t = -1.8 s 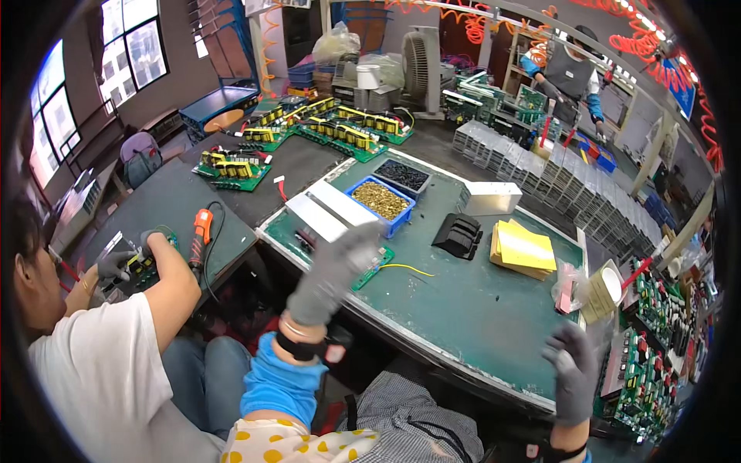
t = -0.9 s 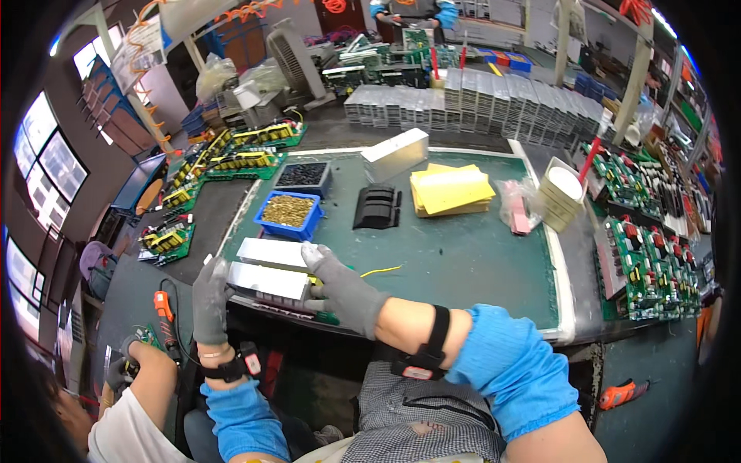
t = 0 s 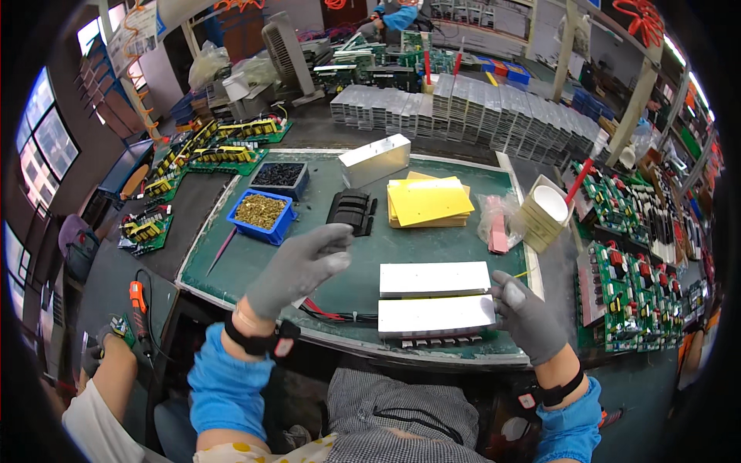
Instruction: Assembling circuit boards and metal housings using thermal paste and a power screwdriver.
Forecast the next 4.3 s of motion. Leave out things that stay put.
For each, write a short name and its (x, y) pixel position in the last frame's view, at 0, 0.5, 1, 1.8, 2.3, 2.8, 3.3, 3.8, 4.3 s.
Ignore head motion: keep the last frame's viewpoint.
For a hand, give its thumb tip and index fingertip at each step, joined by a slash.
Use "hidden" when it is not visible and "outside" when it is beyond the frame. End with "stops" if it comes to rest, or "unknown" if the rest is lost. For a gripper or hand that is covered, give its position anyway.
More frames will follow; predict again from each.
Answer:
green circuit board with two aluminum heat sinks: (435, 301) (434, 309) (434, 309) (428, 296) (416, 300) (417, 281) (420, 275) stops
red-handled brush: (579, 182) (579, 182) (579, 182) (579, 182) (579, 182) (579, 182) (579, 182) (567, 179) (618, 225)
cardboard box holding a tub of white paste: (542, 214) (542, 214) (542, 214) (542, 214) (542, 214) (535, 213) (526, 229) stops
left hand: (344, 258)/(348, 231) (403, 269)/(418, 263) (376, 257)/(379, 253) (379, 346)/(376, 272) (373, 349)/(385, 281) (367, 308)/(372, 292) (366, 295)/(371, 294) (366, 294)/(372, 293) (365, 289)/(368, 294)
right hand: (510, 284)/(493, 275) (515, 306)/(498, 294) (510, 312)/(493, 294) (489, 302)/(482, 280) (525, 253)/(541, 229) (541, 235)/(550, 227) (537, 255)/(546, 244) (542, 201)/(558, 176) (585, 200)/(585, 187)

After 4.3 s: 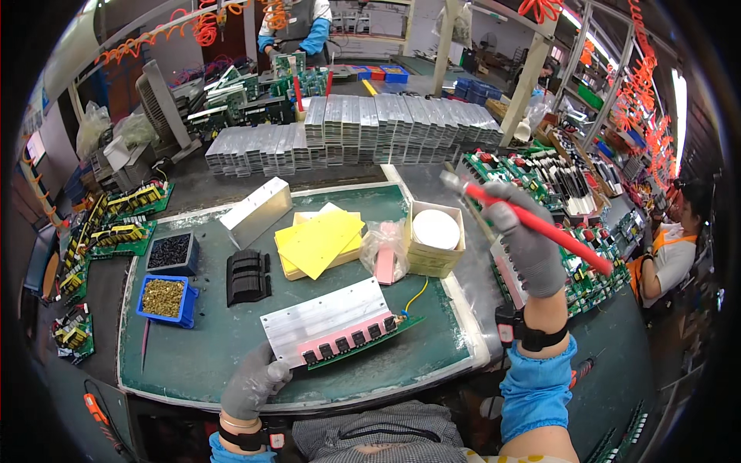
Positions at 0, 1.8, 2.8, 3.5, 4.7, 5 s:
red-handled brush: (533, 222) (374, 259) (409, 244) (467, 236) (373, 269) (378, 260)
left hand: (286, 361)/(294, 352) (301, 349)/(303, 355) (295, 352)/(303, 351) (293, 349)/(300, 344) (301, 354)/(303, 351) (303, 354)/(304, 350)
right hand: (490, 208)/(488, 192) (302, 303)/(316, 284) (327, 295)/(344, 279) (387, 272)/(401, 261) (293, 307)/(306, 302) (300, 305)/(307, 295)

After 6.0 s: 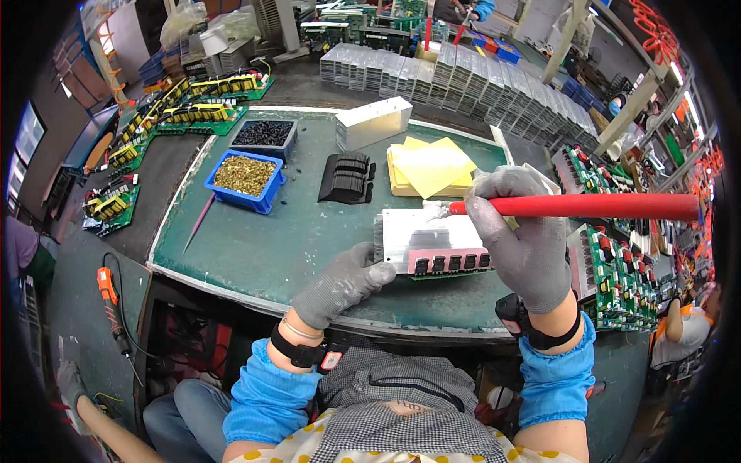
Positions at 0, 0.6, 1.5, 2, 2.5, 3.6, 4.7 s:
green circuit board with two aluminum heat sinks: (434, 243) (429, 241) (429, 243) (437, 241) (435, 239) (433, 286) (444, 315)
red-handled brush: (564, 205) (554, 221) (555, 202) (582, 206) (596, 221) (572, 243) (532, 205)
left hand: (399, 265)/(381, 264) (393, 264)/(377, 269) (391, 267)/(383, 263) (392, 265)/(383, 258) (388, 268)/(382, 254) (384, 328)/(388, 254) (364, 320)/(380, 274)
right hand: (470, 205)/(481, 200) (465, 211)/(477, 206) (468, 209)/(476, 209) (520, 201)/(523, 206) (542, 214)/(546, 215) (554, 216)/(557, 200) (481, 240)/(477, 247)

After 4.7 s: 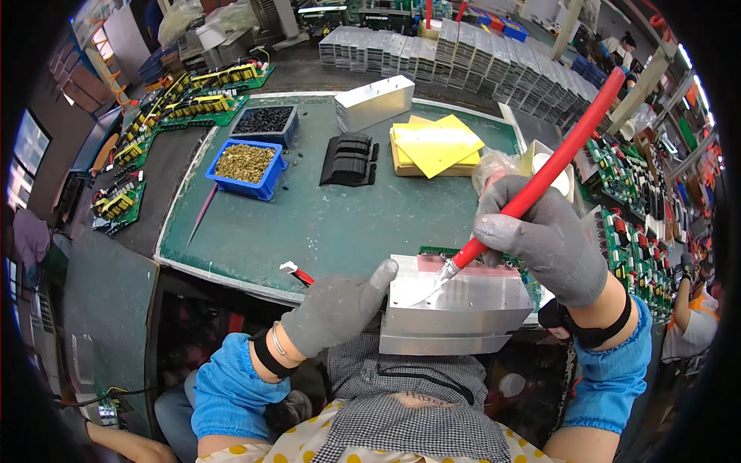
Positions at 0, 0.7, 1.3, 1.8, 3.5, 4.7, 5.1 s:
green circuit board with two aluminum heat sinks: (452, 301) (446, 302) (454, 301) (452, 304) (440, 302) (433, 284) (419, 257)
red-handled brush: (541, 182) (580, 192) (566, 198) (560, 189) (579, 198) (669, 182) (630, 152)
left hand: (369, 306)/(383, 258) (366, 300)/(380, 256) (372, 297)/(389, 257) (371, 299)/(389, 256) (376, 306)/(379, 255) (380, 301)/(375, 234) (387, 310)/(379, 234)
right hand: (484, 221)/(482, 229) (548, 229)/(549, 231) (526, 218)/(518, 223) (519, 233)/(515, 227) (550, 228)/(552, 234) (650, 162)/(638, 154) (638, 157)/(634, 142)

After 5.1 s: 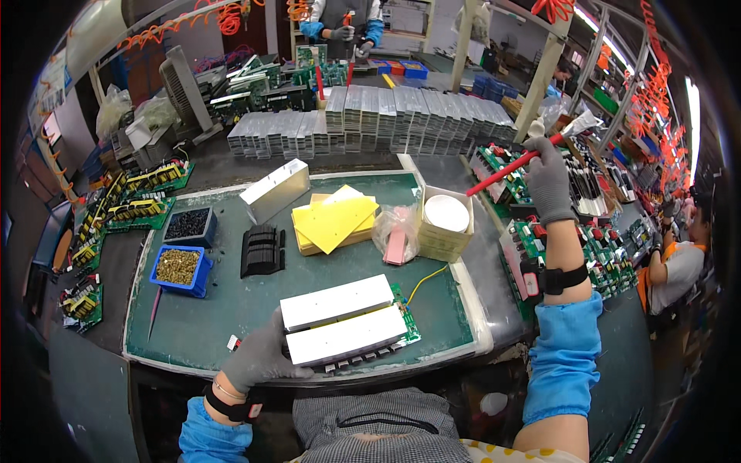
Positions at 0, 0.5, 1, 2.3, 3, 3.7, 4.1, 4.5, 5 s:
green circuit board with two aluminum heat sinks: (344, 322) (343, 321) (346, 323) (357, 315) stops
red-handled brush: (527, 157) (487, 170) stops
cardboard box holding a tub of white paste: (445, 223) (440, 223) (450, 209) (453, 203) stops
pink thermal pad strip: hidden hidden hidden (405, 234) (399, 339) (362, 346) (363, 334) stops
left hand: (318, 374)/(298, 311) (312, 373)/(291, 306) (312, 374)/(292, 306) (317, 368)/(297, 293) (394, 368)/(384, 343) (327, 357)/(315, 360) (327, 344)/(313, 354) (328, 341)/(291, 332) (330, 343)/(296, 320)
right hand: (538, 158)/(529, 145) (464, 211)/(456, 204) (433, 237)/(439, 236) (417, 241)/(417, 239) (414, 346)/(414, 335) (406, 334)/(412, 332) (405, 323)/(414, 324) (405, 321)/(425, 326) (410, 321)/(430, 327)

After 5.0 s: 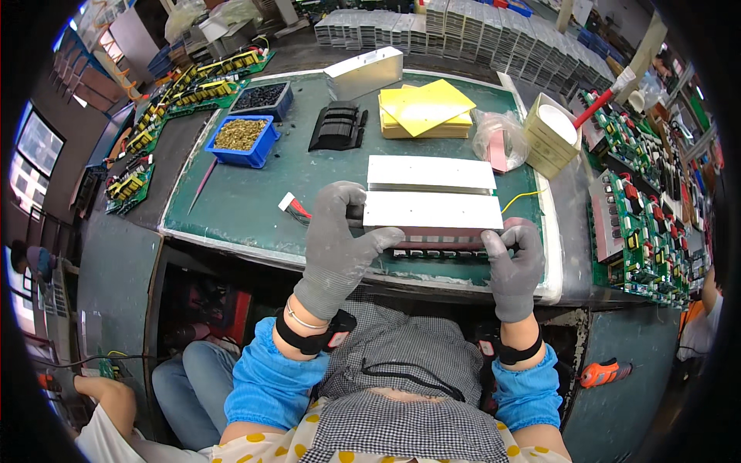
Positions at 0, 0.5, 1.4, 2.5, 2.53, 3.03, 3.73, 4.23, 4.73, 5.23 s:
pink thermal pad strip: hidden hidden hidden (494, 154) (494, 154) (504, 130) (439, 129) (440, 169) hidden hidden
left hand: (395, 235)/(363, 197) (398, 244)/(368, 202) (384, 253)/(367, 190) (329, 236)/(323, 184) (329, 232)/(321, 178) (389, 124)/(389, 76) (397, 133)/(399, 131) (397, 161)/(410, 161) (393, 168)/(412, 171) (384, 170)/(393, 154)
right hand: (488, 236)/(507, 250) (424, 237)/(487, 184) (520, 178)/(524, 159) (497, 169)/(498, 165) (499, 167)/(498, 164) (526, 120)/(518, 116) (481, 127)/(467, 110) (475, 171)/(467, 166) (477, 174)/(469, 174) (478, 195)/(466, 140)

